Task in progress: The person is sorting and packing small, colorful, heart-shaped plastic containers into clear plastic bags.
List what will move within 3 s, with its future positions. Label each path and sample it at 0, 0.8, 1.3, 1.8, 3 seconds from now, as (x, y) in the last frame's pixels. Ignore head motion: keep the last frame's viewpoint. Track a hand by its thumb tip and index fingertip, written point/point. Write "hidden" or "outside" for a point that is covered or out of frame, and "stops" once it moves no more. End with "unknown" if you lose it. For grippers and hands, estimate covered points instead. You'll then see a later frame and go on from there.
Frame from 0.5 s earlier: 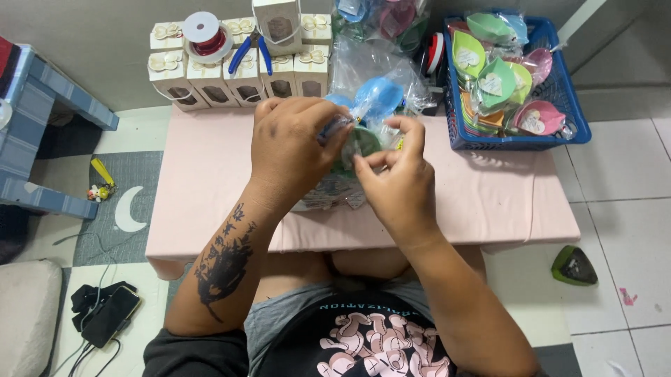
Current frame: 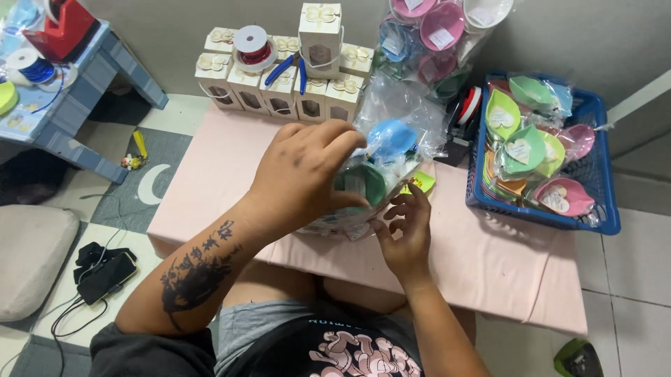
large clear bag of colorful plastic containers: (360, 186) (321, 176) (295, 179) (317, 43) outside
left hand: (355, 207)/(362, 144) (308, 205)/(268, 151) (265, 189)/(256, 160) (250, 80)/(258, 38) outside
right hand: (373, 217)/(412, 185) (336, 227)/(388, 180) (319, 228)/(364, 173) (377, 103)/(421, 47) outside

